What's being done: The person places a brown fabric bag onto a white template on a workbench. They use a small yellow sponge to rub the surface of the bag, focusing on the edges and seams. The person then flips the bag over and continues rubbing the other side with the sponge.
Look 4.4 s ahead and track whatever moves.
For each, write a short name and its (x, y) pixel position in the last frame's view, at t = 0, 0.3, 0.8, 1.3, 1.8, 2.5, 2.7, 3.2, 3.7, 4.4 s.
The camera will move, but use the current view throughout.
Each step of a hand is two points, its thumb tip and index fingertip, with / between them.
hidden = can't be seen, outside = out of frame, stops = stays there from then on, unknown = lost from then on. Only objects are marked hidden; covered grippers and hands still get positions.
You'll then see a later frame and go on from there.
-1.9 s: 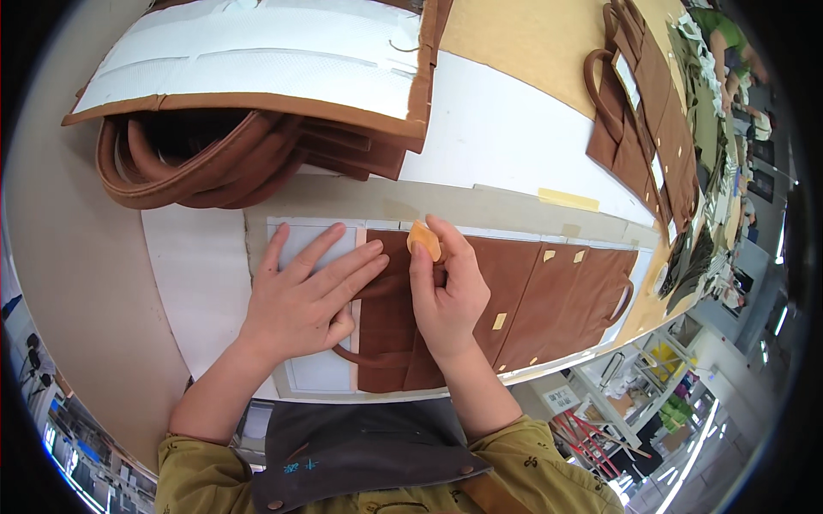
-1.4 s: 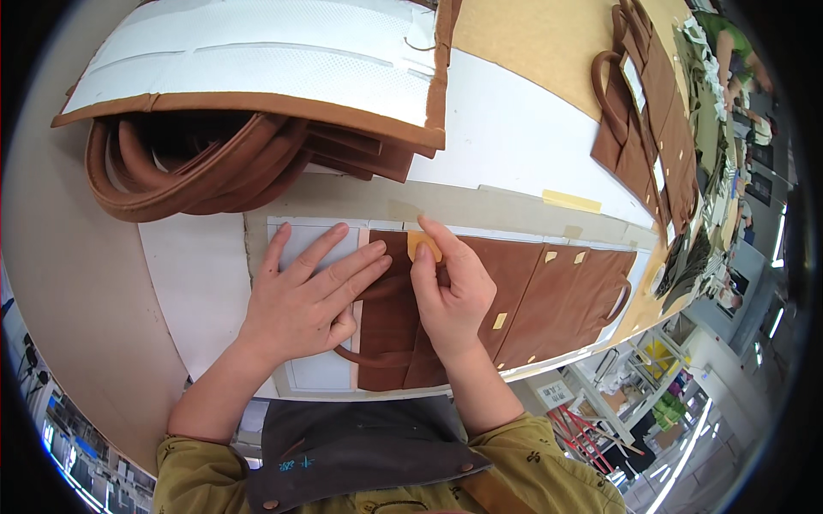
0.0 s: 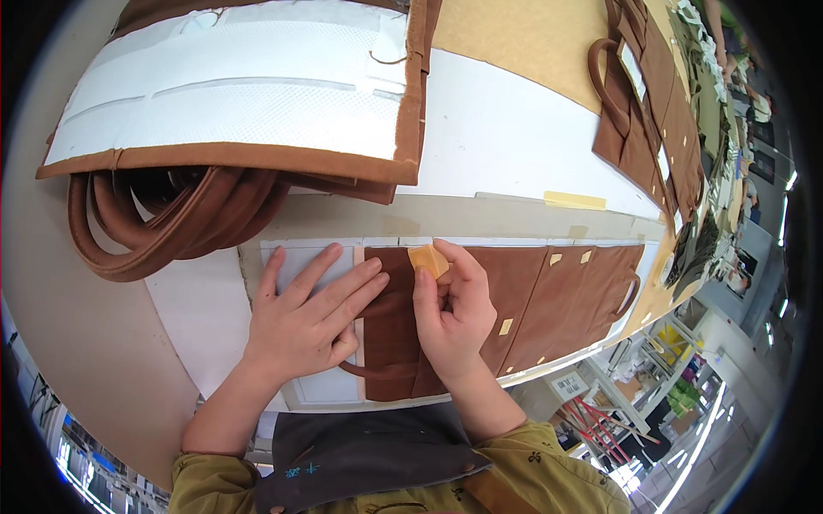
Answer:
small yellow-orange chalk piece: (428, 261) (421, 258) (417, 257) (415, 257) (424, 258) (450, 349) (439, 372) (421, 366) (433, 362) (434, 362)
right hand: (415, 270)/(436, 244) (411, 267)/(427, 239) (408, 264)/(426, 236) (406, 264)/(424, 237) (411, 266)/(432, 241) (441, 357)/(457, 334) (433, 377)/(442, 360) (418, 370)/(424, 354) (432, 370)/(439, 344) (432, 372)/(439, 345)

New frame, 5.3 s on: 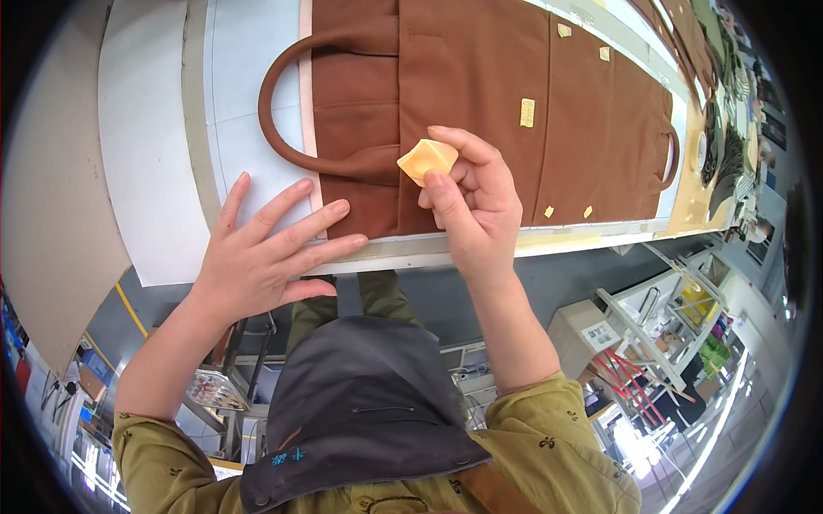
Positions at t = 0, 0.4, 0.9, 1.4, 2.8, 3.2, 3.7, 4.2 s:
small yellow-orange chalk piece: (427, 162) (430, 160) (434, 160) (434, 153) (403, 249) (390, 243) stops
left hand: (331, 292)/(356, 235) (336, 288)/(341, 212) (326, 293)/(331, 247) (327, 283)/(333, 239) (329, 291)/(355, 219) stops
right hand: (427, 178)/(432, 131) (428, 177)/(436, 129) (433, 178)/(441, 130) (433, 164)/(443, 119) (394, 259)/(409, 224) (381, 252)/(395, 222) stops

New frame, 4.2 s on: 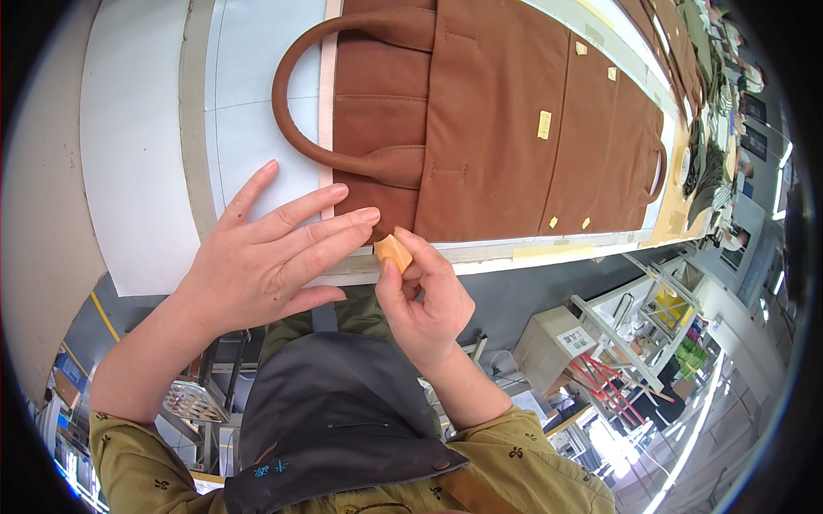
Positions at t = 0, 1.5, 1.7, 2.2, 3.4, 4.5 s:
small yellow-orange chalk piece: (392, 253) (596, 151) (608, 139) (613, 124) (615, 119) (619, 119)
left hand: (331, 298)/(367, 227) (316, 311)/(328, 243) (311, 322)/(313, 251) (463, 152)/(489, 87) (527, 51)/(519, 33) (523, 122)/(549, 92)
right hand: (387, 259)/(404, 229) (591, 154)/(582, 143) (606, 138)/(600, 132) (607, 120)/(614, 116) (606, 117)/(613, 105) (612, 115)/(619, 114)

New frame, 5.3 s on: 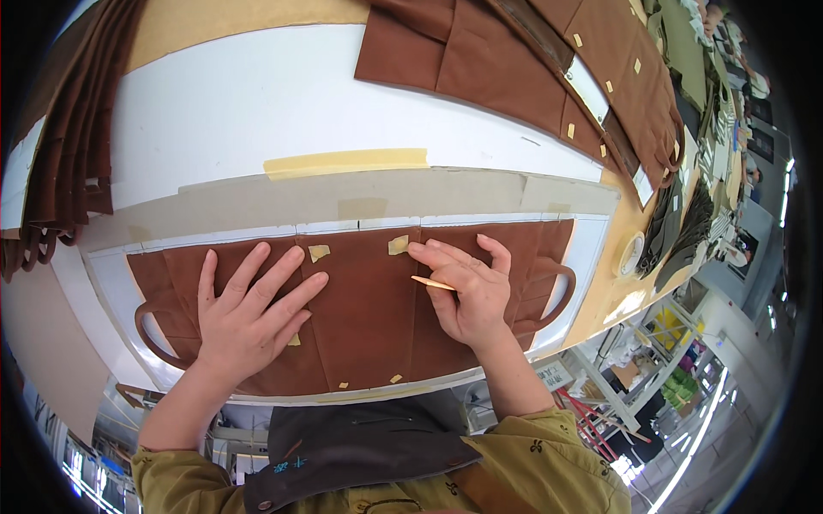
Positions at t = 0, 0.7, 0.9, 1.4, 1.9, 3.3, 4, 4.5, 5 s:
small yellow-orange chalk piece: (433, 283) (439, 281) (448, 280) (392, 238) (385, 236) (404, 236) (410, 235) (413, 240) (409, 245)
right hand: (421, 277)/(429, 272) (427, 275)/(437, 276) (428, 277)/(433, 274) (377, 246)/(392, 217) (376, 243)/(390, 213) (388, 246)/(413, 213) (394, 249)/(421, 215) (399, 252)/(426, 217) (395, 260)/(422, 223)

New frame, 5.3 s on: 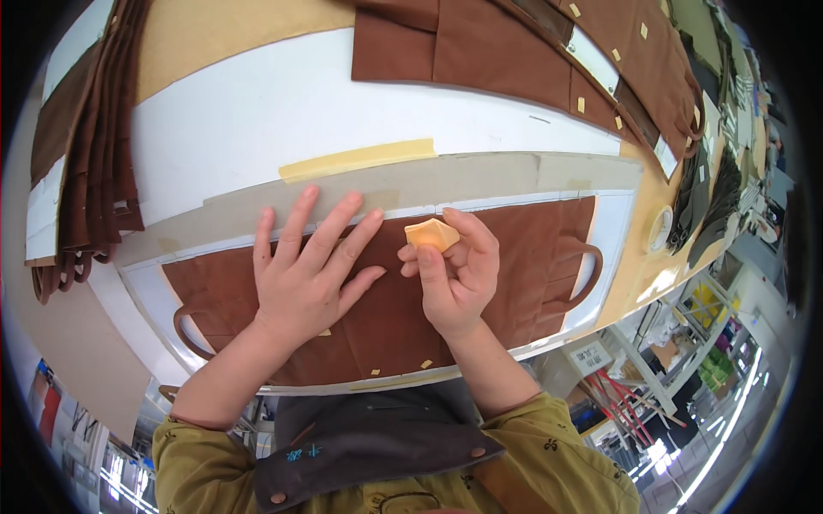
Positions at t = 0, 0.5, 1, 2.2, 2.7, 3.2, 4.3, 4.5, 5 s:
small yellow-orange chalk piece: (432, 235) (437, 228) (446, 343) outside outside outside outside outside outside
left hand: (372, 263)/(372, 215) (362, 259)/(369, 221) (371, 272)/(379, 231) outside outside outside outside outside outside
right hand: (418, 249)/(445, 209) (421, 242)/(435, 215) (457, 333)/(467, 348) outside outside outside outside outside outside

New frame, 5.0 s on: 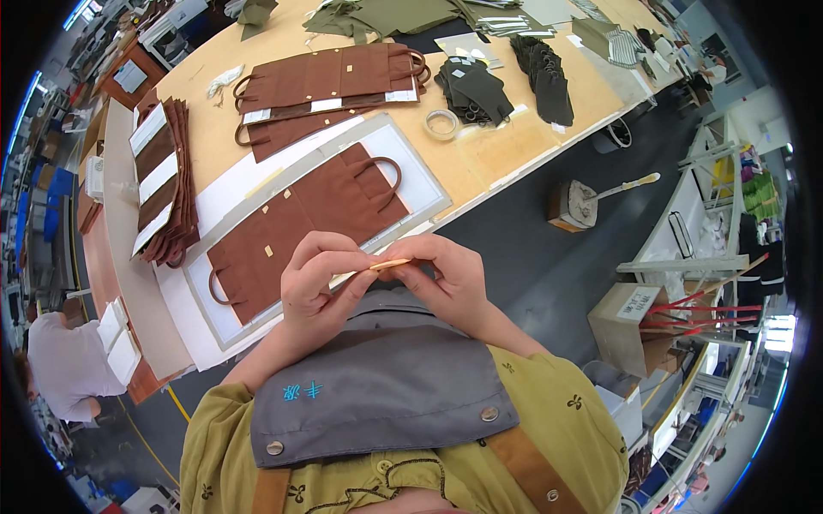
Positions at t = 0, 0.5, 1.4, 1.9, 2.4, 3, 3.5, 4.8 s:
small yellow-orange chalk piece: (390, 265) (395, 272) (409, 251) (375, 239) (299, 218) (295, 199) (288, 199) (298, 197)
left hand: (372, 276)/(370, 261) (402, 296)/(389, 251) (415, 265)/(407, 231) (382, 254)/(371, 228) (281, 238)/(280, 223) (277, 230)/(272, 211) (278, 229)/(274, 211) (281, 228)/(279, 204)
right hand: (391, 270)/(391, 254) (405, 261)/(386, 266) (411, 245)/(387, 263) (381, 261)/(382, 234) (300, 227)/(300, 217) (295, 201)/(297, 198) (288, 200)/(289, 189) (296, 202)/(300, 193)

